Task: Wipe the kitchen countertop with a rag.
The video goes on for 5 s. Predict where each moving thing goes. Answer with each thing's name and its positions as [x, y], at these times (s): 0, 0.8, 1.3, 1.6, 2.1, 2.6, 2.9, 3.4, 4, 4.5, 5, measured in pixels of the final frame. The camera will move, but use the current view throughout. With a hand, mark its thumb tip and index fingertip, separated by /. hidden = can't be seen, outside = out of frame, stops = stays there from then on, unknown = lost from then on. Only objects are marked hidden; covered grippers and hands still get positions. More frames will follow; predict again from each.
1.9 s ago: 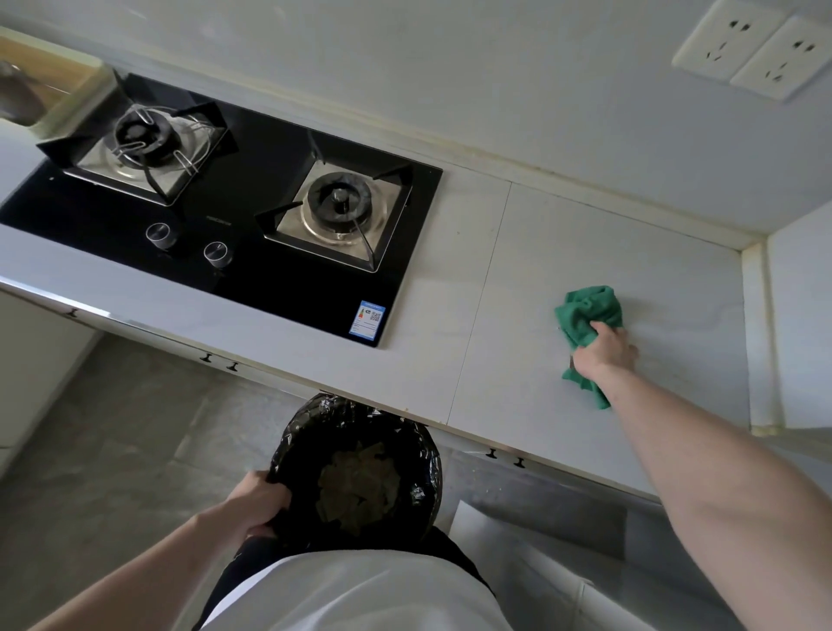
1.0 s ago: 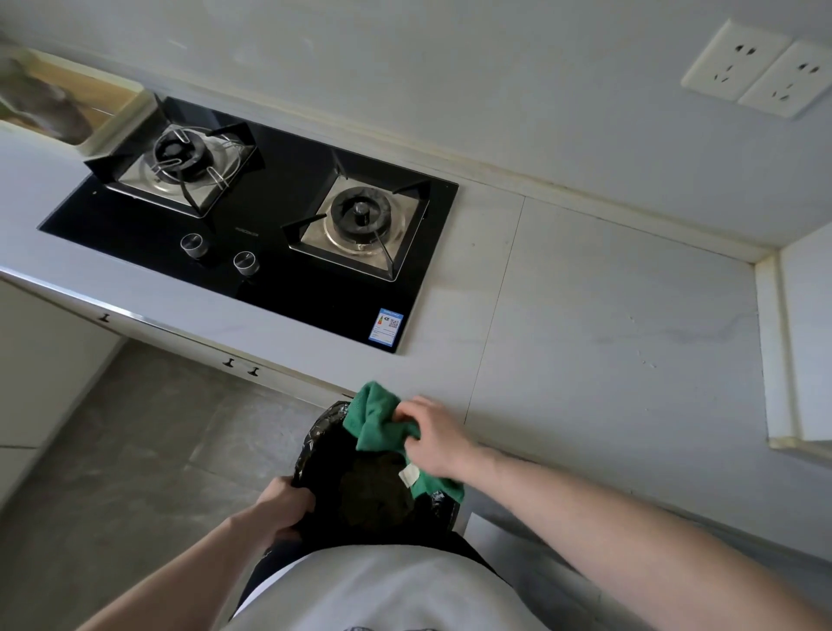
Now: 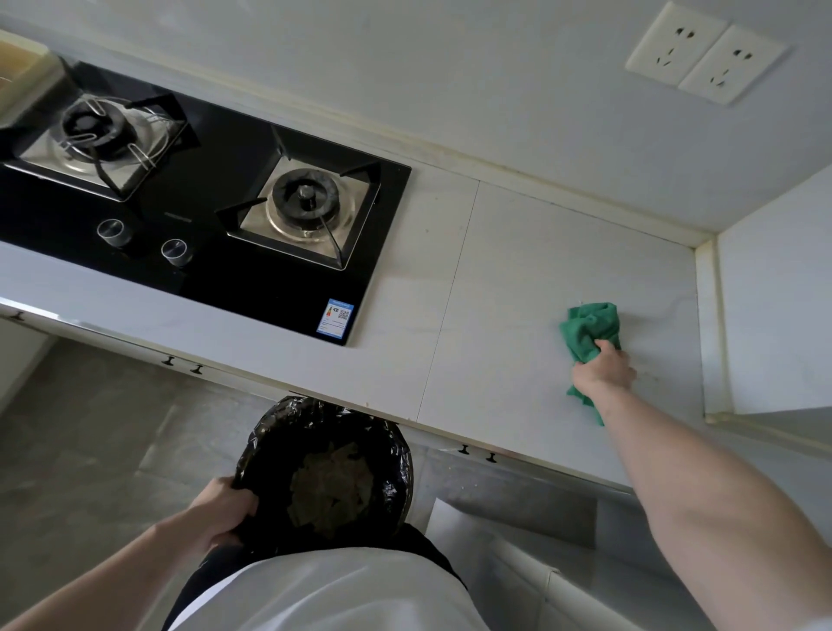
green rag: [590, 337] [336, 404] [423, 290] [449, 226] [432, 188] [424, 205] [397, 267] [418, 230] [487, 185] [467, 219] [403, 294]
trash bin with black liner: [325, 476] [322, 475] [302, 476] [302, 474] [303, 474] [309, 473] [307, 467] [299, 471] [304, 467] stops
left hand: [245, 512]/[254, 509] [242, 511]/[250, 507] [220, 518]/[231, 512] [219, 514]/[230, 508] [218, 515]/[228, 508] [226, 511]/[237, 505] [221, 504]/[236, 499] [211, 503]/[229, 496] [217, 501]/[231, 491] stops
right hand: [581, 365]/[596, 346] [364, 413]/[352, 398] [439, 310]/[436, 298] [469, 246]/[463, 233] [452, 201]/[447, 184] [442, 231]/[431, 206] [420, 288]/[402, 269] [453, 252]/[434, 229] [495, 209]/[502, 191] [475, 250]/[474, 225] [421, 322]/[413, 299]

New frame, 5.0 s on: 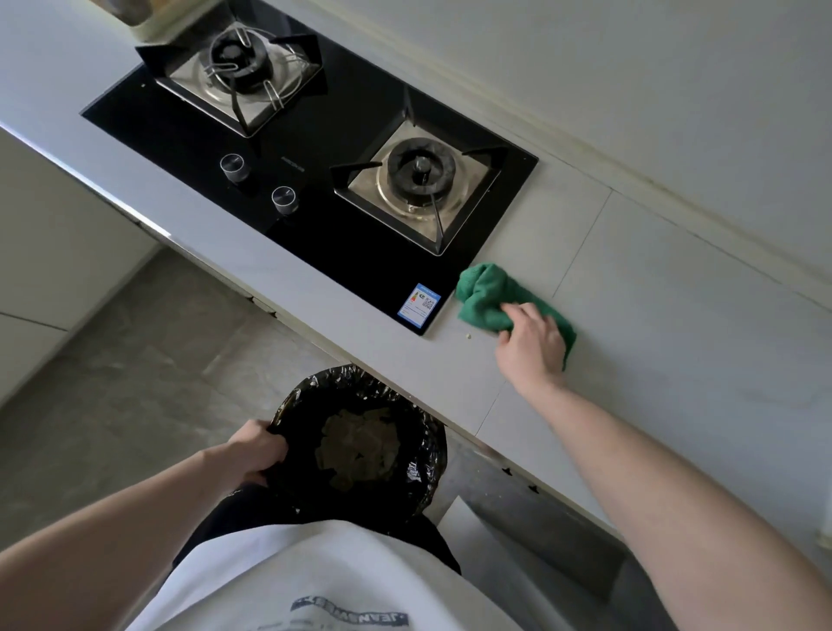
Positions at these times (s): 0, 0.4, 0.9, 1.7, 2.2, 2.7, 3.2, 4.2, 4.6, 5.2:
green rag: [497, 299] [498, 295] [539, 294] [407, 390] [464, 338] [466, 330] [385, 405] [585, 436] [634, 374] [723, 338]
trash bin with black liner: [356, 450] [358, 453] [360, 453] [364, 453] [369, 454] [368, 455] [364, 456] [358, 469] [387, 485] [414, 497]
left hand: [273, 456]/[286, 452] [273, 461]/[286, 459] [277, 464]/[287, 462] [283, 470]/[292, 467] [284, 474]/[293, 471] [283, 473]/[292, 469] [287, 473]/[296, 468] [283, 473]/[294, 469] [309, 489]/[320, 483] [343, 477]/[357, 475]
right hand: [509, 335]/[506, 308] [531, 328]/[522, 301] [553, 330]/[554, 304] [438, 412]/[419, 386] [492, 365]/[486, 343] [467, 362]/[471, 339] [412, 426]/[401, 405] [595, 466]/[604, 446] [648, 408]/[653, 386] [735, 367]/[740, 349]

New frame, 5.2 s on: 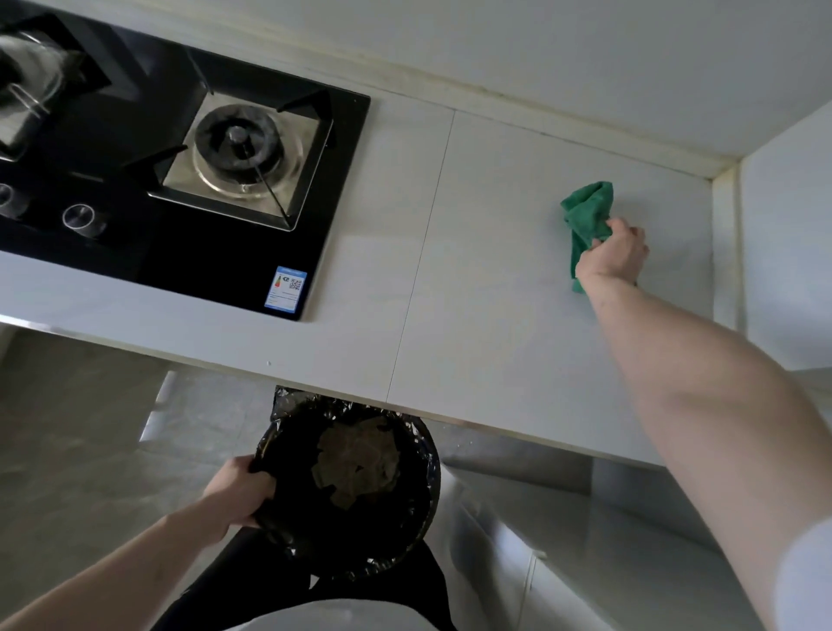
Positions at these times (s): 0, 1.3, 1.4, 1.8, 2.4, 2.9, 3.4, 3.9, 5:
green rag: [588, 224] [532, 148] [526, 143] [510, 167] [425, 276] [511, 246] [472, 304] [527, 291] [610, 294]
left hand: [261, 494]/[277, 486] [262, 488]/[278, 477] [259, 485]/[277, 477] [258, 477]/[278, 469] [258, 481]/[274, 475] [260, 487]/[278, 481] [260, 494]/[282, 485] [259, 496]/[276, 486] [266, 496]/[282, 487]
right hand: [604, 248]/[604, 230] [562, 170]/[550, 150] [552, 163]/[546, 146] [515, 198]/[515, 173] [447, 312]/[433, 279] [546, 278]/[534, 244] [487, 342]/[473, 311] [560, 326]/[555, 287] [620, 322]/[629, 313]

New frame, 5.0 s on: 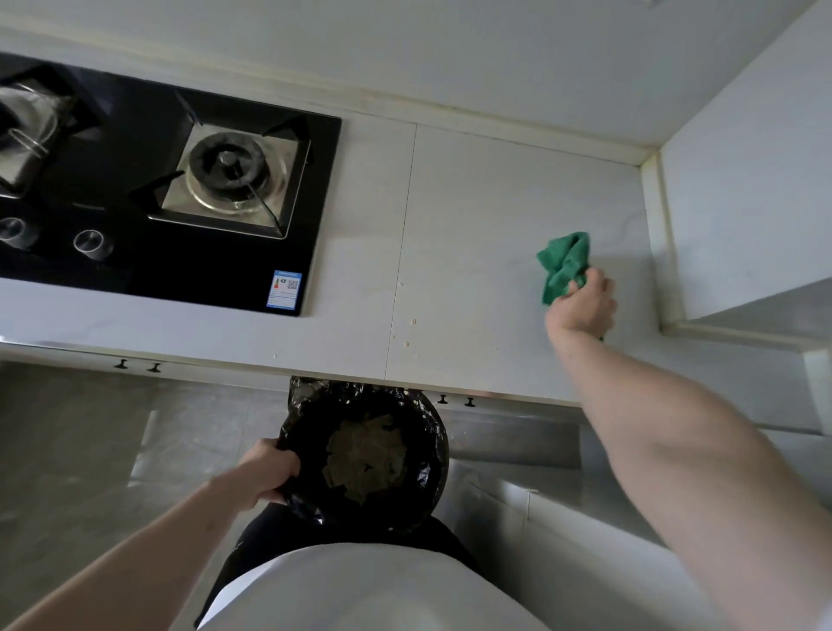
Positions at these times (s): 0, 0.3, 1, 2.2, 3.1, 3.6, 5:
green rag: [566, 265] [603, 275] [497, 293] [422, 277] [352, 387] [410, 279] [360, 382]
trash bin with black liner: [364, 459] [364, 463] [367, 458] [368, 457] [361, 457] [360, 456] [341, 460]
left hand: [287, 474]/[300, 467] [292, 474]/[304, 466] [293, 476]/[305, 469] [292, 474]/[306, 464] [284, 471]/[302, 464] [282, 474]/[300, 465] [268, 488]/[284, 480]
right hand: [576, 288]/[583, 279] [604, 297]/[612, 292] [498, 311]/[502, 306] [428, 299]/[425, 272] [370, 394]/[362, 372] [417, 287]/[420, 268] [365, 386]/[364, 374]

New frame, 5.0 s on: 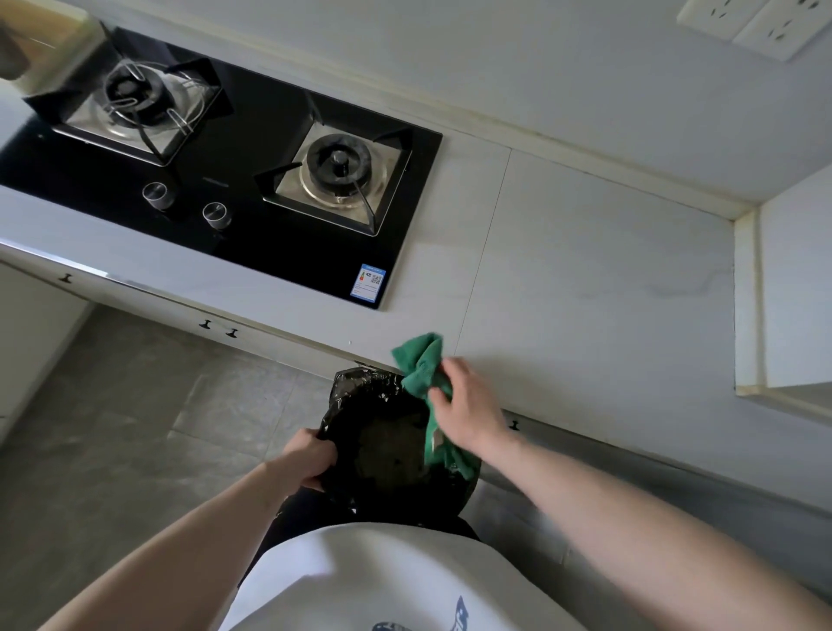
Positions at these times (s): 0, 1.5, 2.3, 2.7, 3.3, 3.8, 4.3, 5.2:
green rag: [428, 380] [366, 307] [410, 338] [558, 314] [460, 354] [523, 338] [480, 359] [238, 302]
trash bin with black liner: [394, 450] [341, 434] [318, 429] [348, 435] [369, 438] [375, 443] [372, 446] [204, 443]
left hand: [325, 461]/[339, 458] [264, 450]/[278, 446] [243, 427]/[255, 426] [277, 445]/[287, 441] [299, 456]/[310, 449] [306, 461]/[315, 453] [302, 472]/[311, 465] [118, 492]/[130, 485]
right hand: [432, 385]/[433, 374] [372, 320]/[368, 307] [437, 344]/[428, 340] [583, 325]/[577, 317] [467, 379]/[467, 362] [535, 345]/[534, 339] [485, 378]/[487, 370] [260, 301]/[253, 298]

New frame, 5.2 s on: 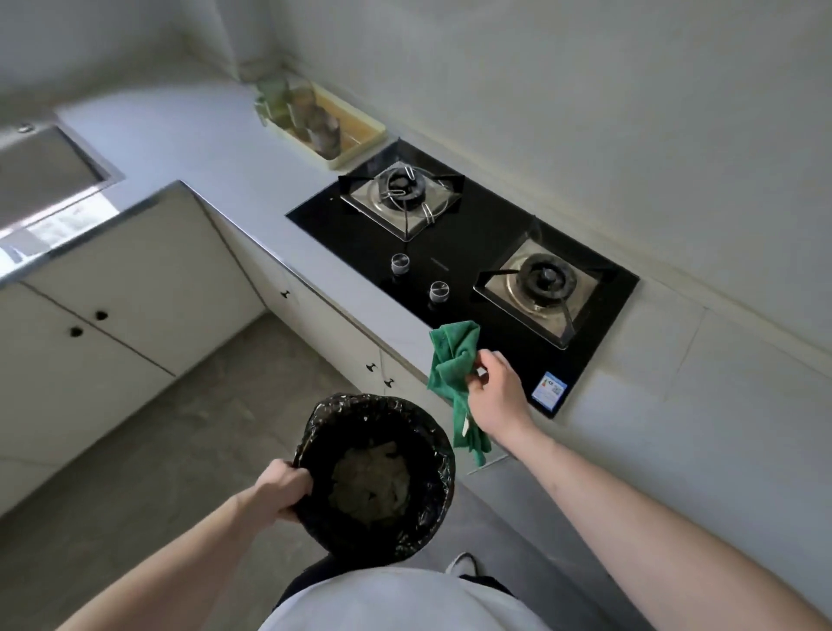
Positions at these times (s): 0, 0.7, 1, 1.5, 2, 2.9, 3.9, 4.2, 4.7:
green rag: [456, 372] [318, 237] [320, 194] [312, 187] [222, 240] [143, 212] [242, 311] [249, 317] [231, 312]
trash bin with black liner: [373, 479] [197, 373] [195, 317] [186, 257] [175, 255] [83, 258] [204, 327] [217, 331] [202, 325]
left hand: [302, 494]/[311, 492] [157, 423]/[163, 417] [159, 374]/[167, 372] [162, 321]/[165, 317] [154, 309]/[165, 314] [70, 317]/[80, 314] [195, 367]/[202, 366] [210, 370]/[211, 364] [203, 374]/[177, 378]
right hand: [474, 377]/[471, 373] [336, 235]/[330, 231] [332, 187]/[329, 180] [315, 190]/[318, 184] [236, 240]/[230, 236] [152, 211]/[145, 203] [250, 312]/[246, 306] [257, 318]/[252, 312] [239, 314]/[234, 307]

